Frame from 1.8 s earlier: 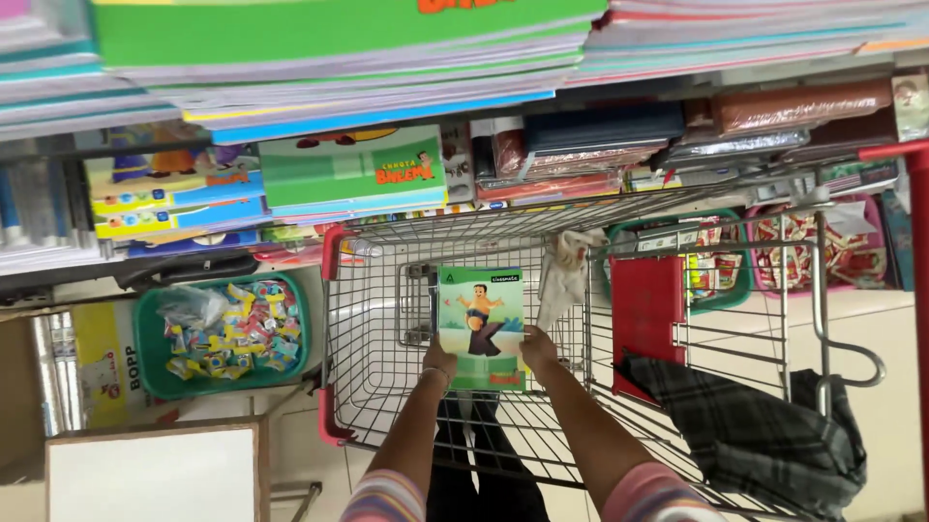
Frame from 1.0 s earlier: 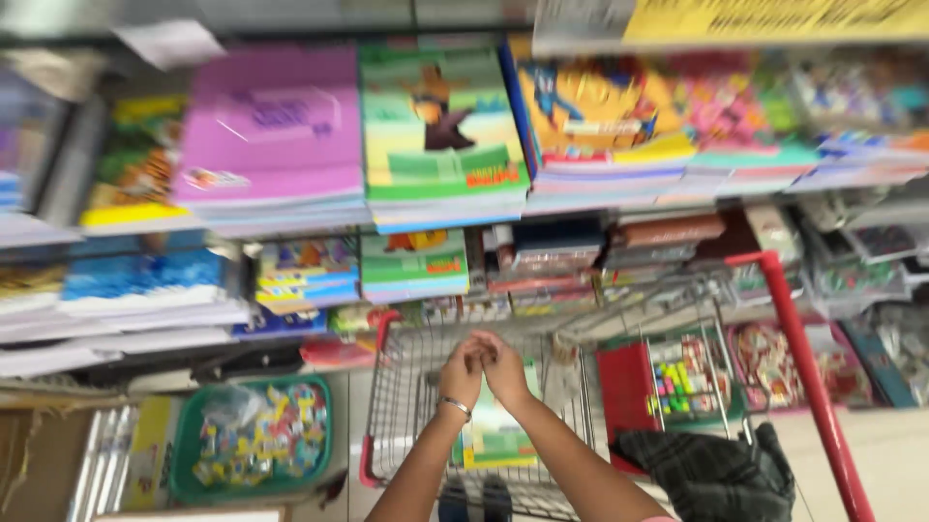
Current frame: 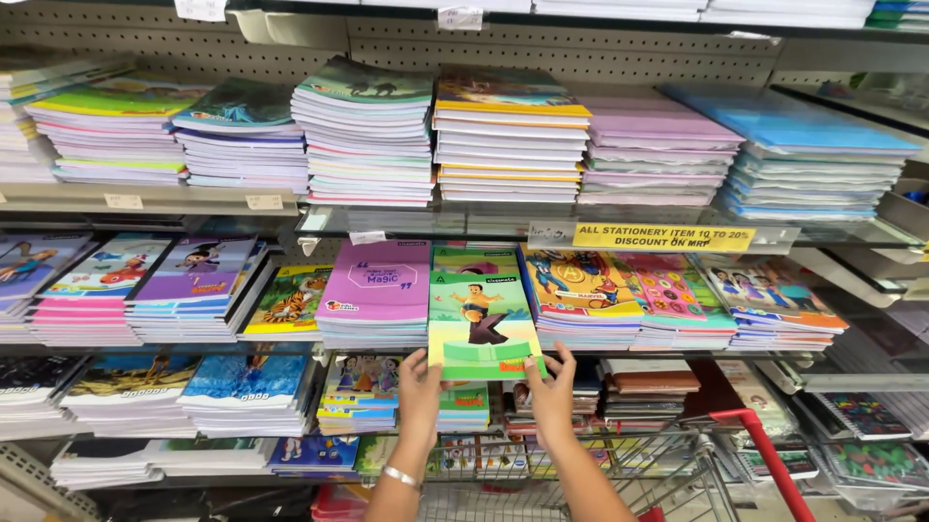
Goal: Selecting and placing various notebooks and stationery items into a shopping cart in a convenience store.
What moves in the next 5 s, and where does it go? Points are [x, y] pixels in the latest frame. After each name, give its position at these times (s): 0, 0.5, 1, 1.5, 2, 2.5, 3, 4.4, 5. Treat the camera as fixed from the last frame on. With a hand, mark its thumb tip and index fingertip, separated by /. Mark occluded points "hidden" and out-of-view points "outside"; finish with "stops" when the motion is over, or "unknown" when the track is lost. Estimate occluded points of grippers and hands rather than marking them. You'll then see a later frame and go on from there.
green notebook with boy and letter K: [480, 318] [495, 502] outside outside outside outside outside hidden hidden
green notebook with girl and letter C: [473, 255] [473, 255] [473, 255] [473, 255] [473, 255] [467, 297] [477, 333] outside outside
left hand: [434, 366]/[423, 356] [452, 513]/[448, 497] outside outside outside [459, 363]/[463, 325] [439, 368]/[435, 365] outside outside
right hand: [530, 361]/[556, 341] [540, 515]/[538, 501] outside outside outside [487, 356]/[481, 328] [528, 364]/[545, 352] outside outside/[492, 520]

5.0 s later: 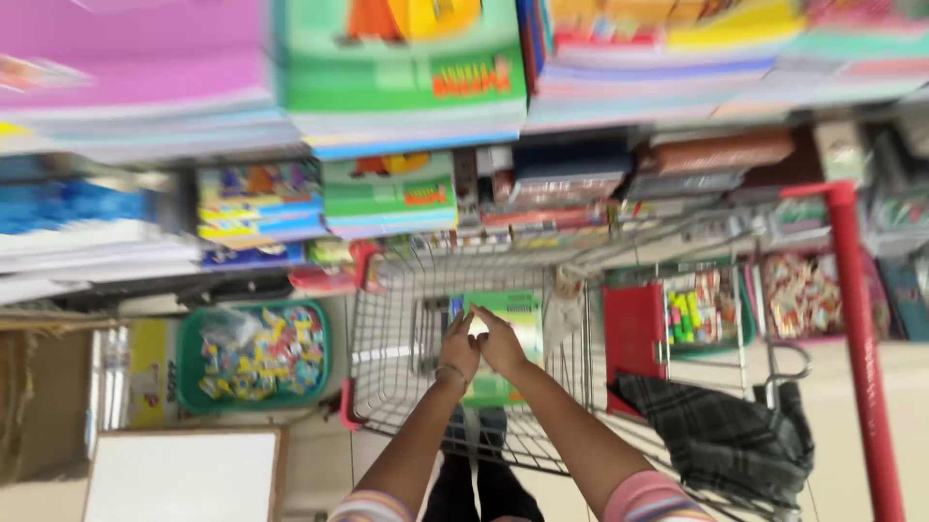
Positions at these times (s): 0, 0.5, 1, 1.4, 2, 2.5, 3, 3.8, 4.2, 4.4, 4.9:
green notebook with boy and letter B: [402, 46] outside [421, 27] [434, 161] [490, 364] [495, 344] [480, 363] stops
green notebook with boy and letter B: hidden hidden outside outside outside outside outside [227, 116] [393, 232] [444, 295] [492, 383]
left hand: [471, 337]/[470, 310] [402, 170]/[383, 99] [340, 136]/[317, 128] [355, 227]/[355, 204] [451, 372]/[446, 354] [471, 379]/[464, 354] [483, 368]/[480, 345] [360, 173]/[325, 143] [372, 236]/[376, 223] [410, 292]/[409, 275] [459, 389]/[446, 377]
right hand: [485, 338]/[474, 305] [426, 148]/[415, 77] [484, 128]/[515, 104] [516, 207]/[521, 182] [525, 368]/[525, 358] [524, 370]/[522, 354] [480, 357]/[477, 345] [463, 145]/[486, 126] [504, 235]/[503, 217] [511, 289]/[511, 273] [531, 401]/[524, 385]

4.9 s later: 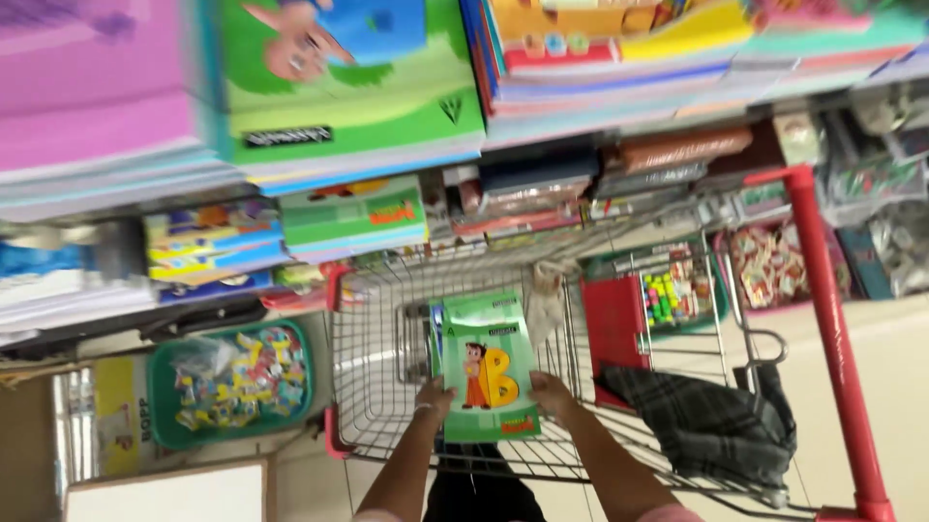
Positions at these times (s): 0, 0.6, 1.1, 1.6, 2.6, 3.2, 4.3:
green notebook with boy and letter B: [488, 380] [489, 339] outside outside outside outside hidden
green notebook with baby and letter R: [348, 70] [348, 70] [348, 70] [364, 93] [461, 355] [448, 303] [465, 346]
left hand: [456, 388]/[440, 376] [468, 382]/[473, 371] [375, 216]/[370, 167] [317, 211]/[291, 195] [398, 309]/[435, 315] [417, 324]/[419, 290] [448, 346]/[436, 320]
right hand: [527, 393]/[519, 377] [516, 370]/[509, 358] [414, 232]/[400, 210] [466, 191]/[497, 178] [506, 245]/[498, 232] [511, 295]/[519, 258] [504, 341]/[501, 331]

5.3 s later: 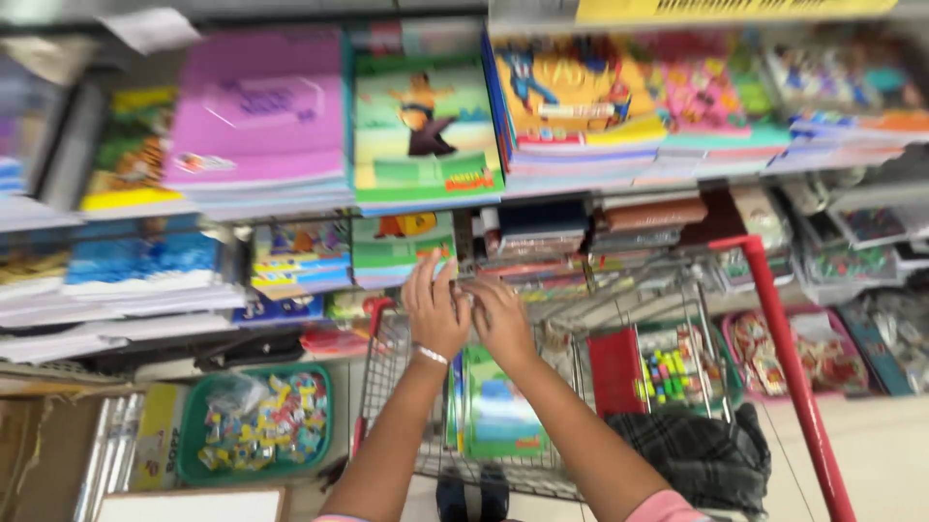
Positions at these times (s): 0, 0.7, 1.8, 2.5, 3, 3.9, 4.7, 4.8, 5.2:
green notebook with boy and letter K: [425, 128] [443, 213] [509, 405] [492, 378] [492, 378] [492, 378] [492, 378] [492, 378] hidden
green notebook with baby and letter R: hidden [416, 105] [416, 105] [416, 105] [419, 208] [478, 404] [489, 425] [486, 416] [481, 390]
left hand: [455, 293]/[449, 262] [376, 290]/[364, 260] [481, 435]/[477, 415] [421, 206]/[415, 166] [392, 261]/[365, 246] [430, 349]/[469, 367] [464, 432]/[450, 434] [458, 428]/[446, 422] [453, 442]/[454, 423]
right hand: [476, 307]/[469, 290] [510, 265]/[517, 243] [550, 428]/[549, 413] [444, 216]/[433, 181] [472, 262]/[530, 242] [519, 332]/[519, 312] [521, 435]/[521, 432] [520, 427]/[522, 418] [515, 416]/[517, 404]

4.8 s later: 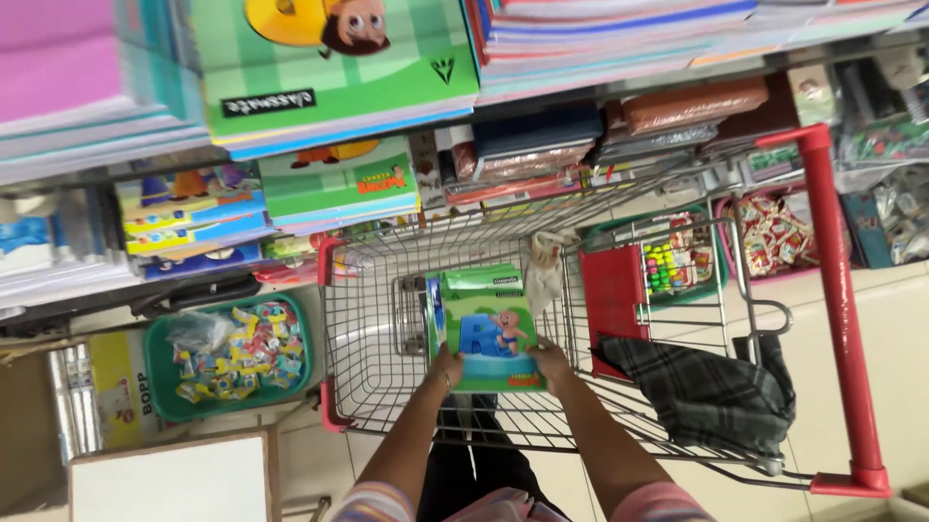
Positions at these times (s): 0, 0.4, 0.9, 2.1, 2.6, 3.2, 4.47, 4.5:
green notebook with baby and letter R: [492, 342] [484, 311] [487, 378] [487, 378] hidden hidden hidden hidden
green notebook with boy and letter B: [334, 55] [334, 55] [334, 55] [533, 303] [494, 323] [489, 328] [487, 407] [487, 407]
blue and yellow mermaid notebook: hidden hidden hidden [325, 36] [325, 36] [325, 36] [377, 219] [391, 233]
left hand: [463, 352]/[449, 345] [458, 363]/[458, 342] [349, 176]/[337, 111] [454, 331]/[453, 285] [446, 379]/[440, 353] [468, 373]/[452, 353] [346, 276]/[308, 245] [345, 280]/[315, 247]
right hand: [528, 348]/[529, 336] [521, 335]/[523, 320] [417, 198]/[383, 163] [638, 271]/[601, 234] [534, 325]/[534, 311] [524, 365]/[532, 345] [480, 265]/[456, 255] [486, 281]/[462, 273]

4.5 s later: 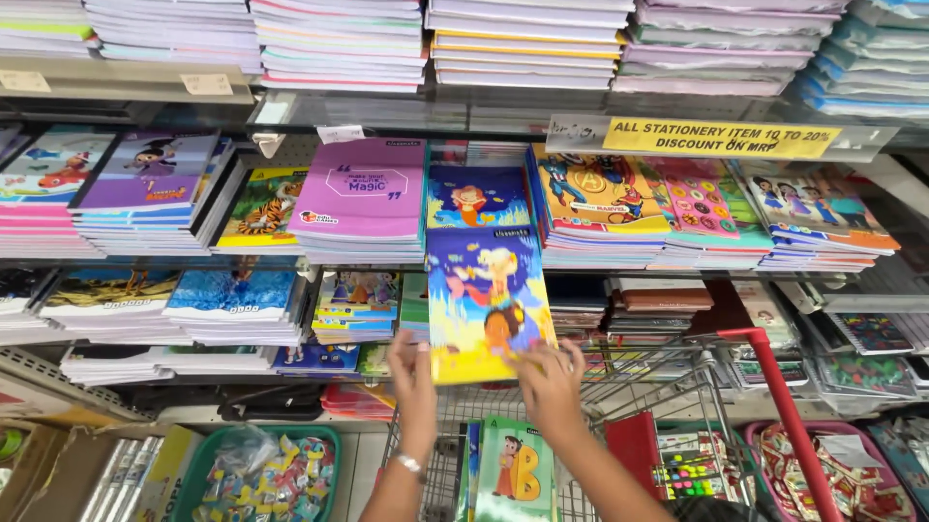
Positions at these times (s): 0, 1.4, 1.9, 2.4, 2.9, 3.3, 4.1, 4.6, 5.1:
blue and yellow mermaid notebook: [488, 303] [525, 489] [531, 481] [531, 481] hidden hidden hidden hidden hidden
blue and yellow mermaid notebook: [478, 197] [478, 197] [478, 197] [494, 282] [530, 416] [522, 447] [518, 488] [528, 484] [528, 484]
blue and yellow mermaid notebook: hidden hidden hidden [502, 225] [502, 225] [502, 225] [502, 225] [502, 225] [495, 274]
left hand: [435, 352]/[421, 331] outside/[485, 509] [469, 319]/[471, 280] [475, 337]/[471, 317] [463, 397]/[489, 386] [473, 491]/[477, 441] [491, 519]/[475, 489] [475, 323]/[474, 290] [460, 329]/[471, 303]
right hand: [523, 374]/[509, 361] outside/[558, 521] [504, 322]/[489, 294] [519, 352]/[504, 341] [476, 468]/[460, 462] [558, 475]/[565, 458] outside/[553, 515] [512, 349]/[502, 326] [514, 325]/[500, 308]

